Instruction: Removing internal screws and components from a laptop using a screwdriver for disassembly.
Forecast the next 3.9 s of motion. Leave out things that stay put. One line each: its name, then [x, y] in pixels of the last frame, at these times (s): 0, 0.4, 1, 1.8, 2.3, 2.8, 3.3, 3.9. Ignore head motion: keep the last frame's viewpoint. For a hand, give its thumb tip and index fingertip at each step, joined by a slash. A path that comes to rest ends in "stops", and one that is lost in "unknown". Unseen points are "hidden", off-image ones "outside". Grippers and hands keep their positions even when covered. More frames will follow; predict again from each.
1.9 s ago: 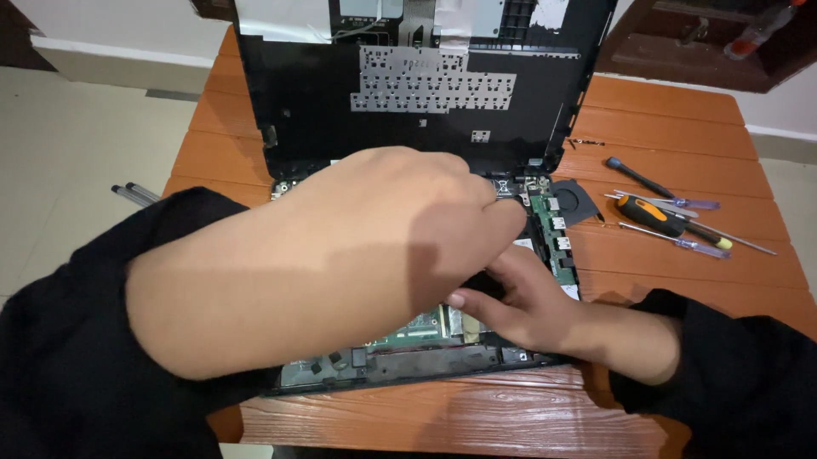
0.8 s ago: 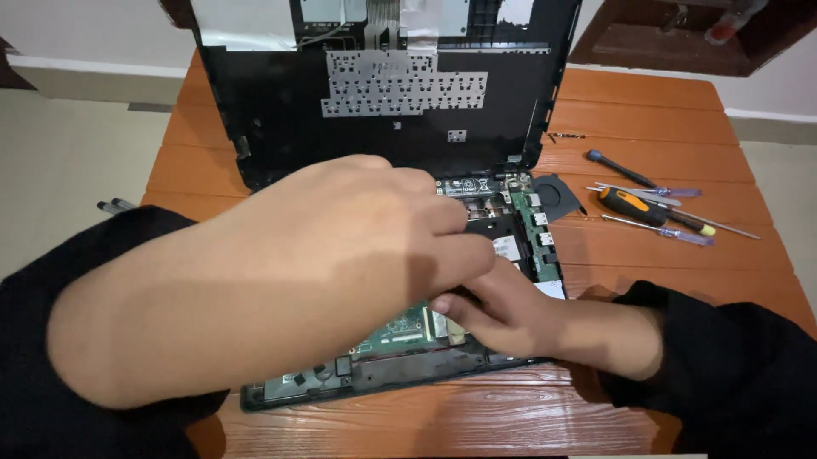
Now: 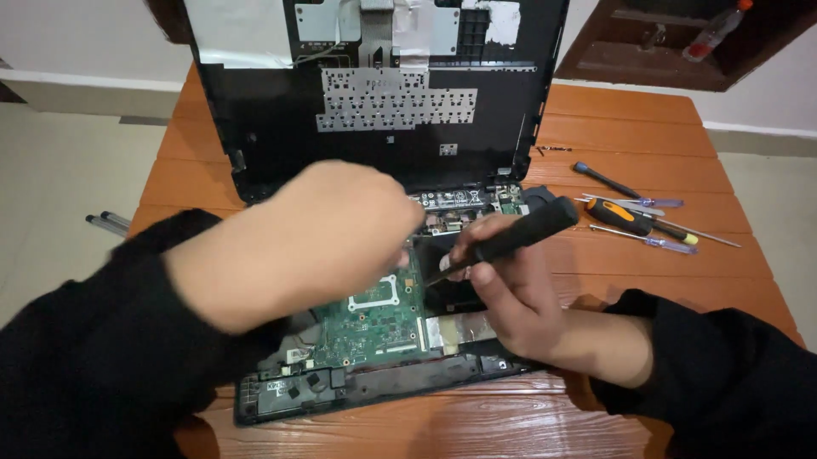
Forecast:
black-handled screwdriver: [513, 237] [552, 238] [611, 275] [585, 285] [584, 285] [588, 283] [595, 286] [575, 278]
left hand: [401, 255]/[381, 244] [399, 302]/[426, 225] [384, 278]/[438, 263] [387, 295]/[416, 264] [393, 300]/[410, 271] [388, 302]/[407, 271] [388, 301]/[408, 271] [394, 306]/[411, 270]
right hand: [481, 267]/[474, 238] [510, 256]/[512, 233] [568, 296]/[573, 268] [549, 305]/[555, 274] [549, 302]/[555, 274] [548, 304]/[551, 274] [553, 306]/[562, 276] [544, 303]/[550, 281]

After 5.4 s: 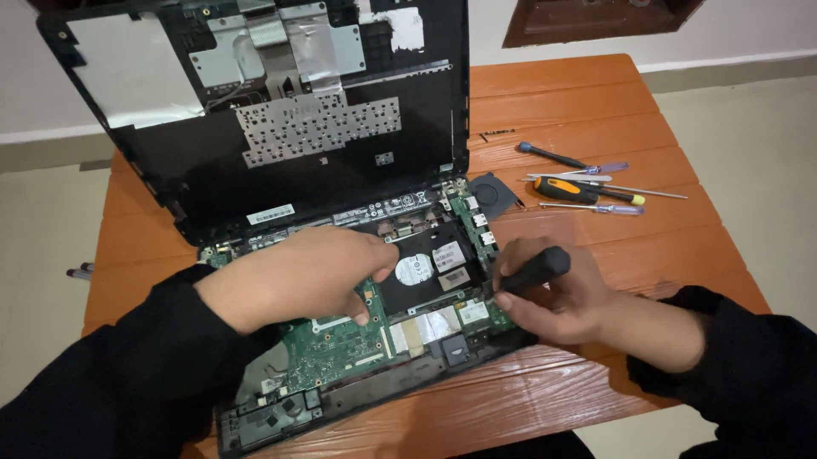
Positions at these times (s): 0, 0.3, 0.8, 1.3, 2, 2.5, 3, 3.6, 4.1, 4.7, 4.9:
black-handled screwdriver: [531, 273] [527, 273] [525, 273] [549, 215] [541, 211] [540, 222] [533, 221] [531, 235] stops
right hand: [493, 296]/[498, 269] [486, 290]/[490, 266] [485, 294]/[490, 269] [519, 220]/[525, 199] [512, 238]/[584, 173] [514, 244]/[565, 190] [526, 244]/[553, 182] [534, 244]/[552, 200] [532, 250]/[542, 216] [535, 248]/[557, 209] [532, 248]/[553, 210]

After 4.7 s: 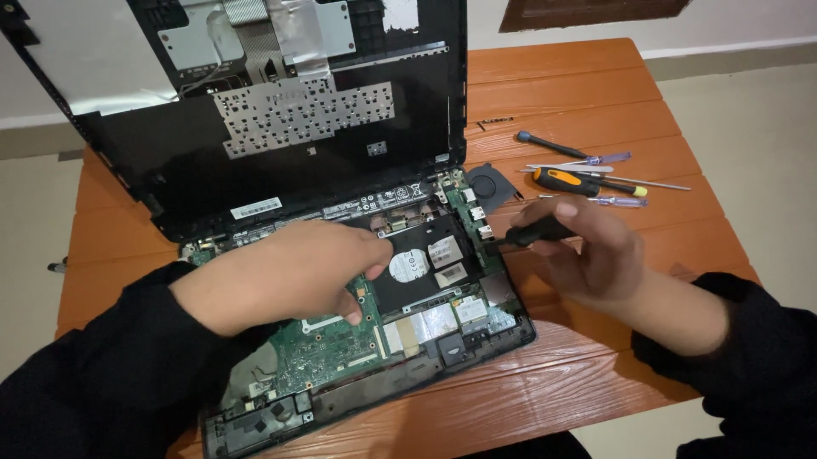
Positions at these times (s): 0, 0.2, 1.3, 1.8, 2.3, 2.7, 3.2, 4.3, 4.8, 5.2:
black-handled screwdriver: [536, 231] [536, 231] [538, 230] [541, 223] [536, 231] [533, 230] [538, 225] [503, 150] [494, 131] [471, 109]
left hand: [355, 320]/[362, 283] [357, 320]/[363, 284] [438, 402]/outside outside [399, 417]/[401, 404] [415, 286]/[398, 288] [405, 281]/[407, 283] [402, 275]/[397, 292] [402, 277]/[398, 290] [400, 281]/[395, 293]
right hand: [537, 244]/[561, 204] [533, 244]/[557, 205] [532, 237]/[565, 209] [536, 234]/[559, 212] [534, 239]/[573, 212] [524, 255]/[556, 212] [528, 241]/[558, 192] [500, 151]/[517, 122] [488, 142]/[501, 95] [447, 103]/[480, 83]

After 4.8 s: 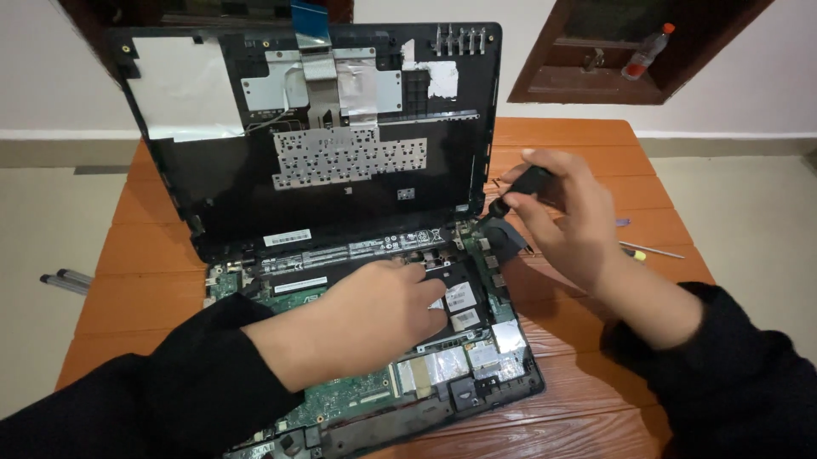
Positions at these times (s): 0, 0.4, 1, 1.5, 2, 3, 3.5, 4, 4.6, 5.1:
black-handled screwdriver: [517, 191] [496, 171] [514, 190] [506, 179] [514, 196] [497, 194] [505, 220] [447, 289] [437, 304] [420, 316]
left hand: [417, 317]/[414, 330] [416, 321]/[411, 332] [412, 316]/[408, 331] [412, 316]/[413, 328] [414, 314]/[414, 330] [415, 311]/[411, 330] [419, 312]/[411, 333] [408, 338]/[417, 334] [336, 316]/[333, 304] [348, 311]/[333, 306]
right hand: [510, 200]/[526, 162] [478, 163]/[505, 150] [499, 180]/[528, 174] [531, 153]/[500, 159] [484, 209]/[500, 185] [508, 201]/[479, 175] [489, 246]/[510, 218] [420, 283]/[438, 281] [416, 299]/[425, 287] [426, 321]/[408, 292]

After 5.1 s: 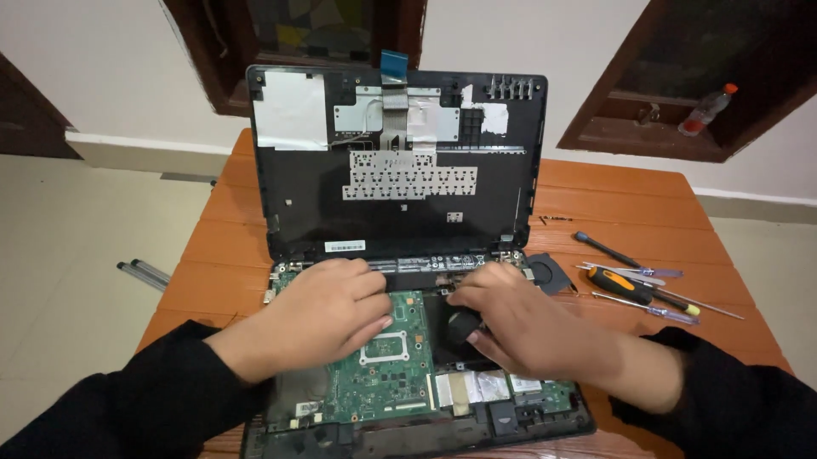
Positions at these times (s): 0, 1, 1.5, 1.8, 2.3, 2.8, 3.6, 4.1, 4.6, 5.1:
black-handled screwdriver: [461, 326] [427, 344] [360, 281] [352, 265] [387, 272] [443, 272] [408, 246] [412, 252] [408, 243] [407, 247]
left hand: [391, 318]/[377, 314] [419, 352]/[434, 351] [332, 285]/[357, 267] [327, 267]/[351, 240] [371, 281]/[394, 252] [441, 296]/[448, 235] [410, 266]/[421, 235] [412, 267]/[427, 246] [407, 267]/[412, 203] [405, 269]/[412, 209]
right hand: [468, 331]/[451, 303] [446, 362]/[422, 323] [451, 348]/[423, 321] [447, 346]/[421, 332] stops

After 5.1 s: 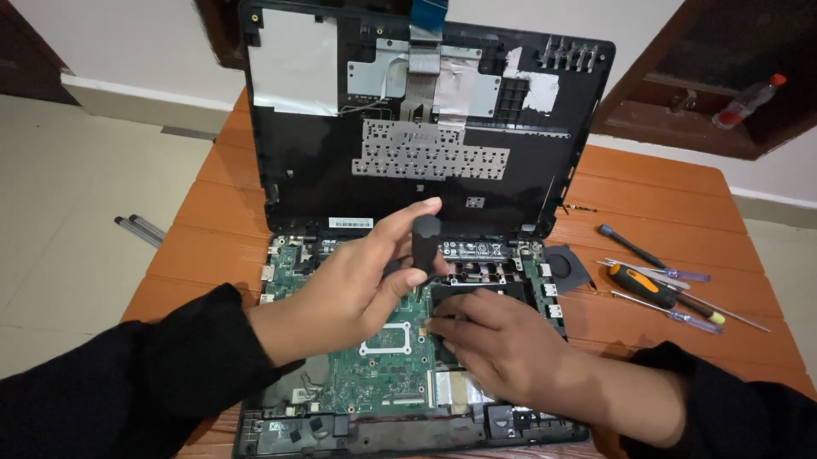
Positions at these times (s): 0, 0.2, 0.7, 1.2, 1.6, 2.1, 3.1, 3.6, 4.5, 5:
black-handled screwdriver: [425, 246] [428, 248] [436, 251] [451, 271] [422, 250] [422, 247] [422, 256] [422, 251] stops
left hand: [421, 273]/[435, 200] [422, 276]/[436, 204] [427, 281]/[445, 227] [430, 295]/[454, 250] [424, 271]/[429, 235] [420, 270]/[431, 229] stops

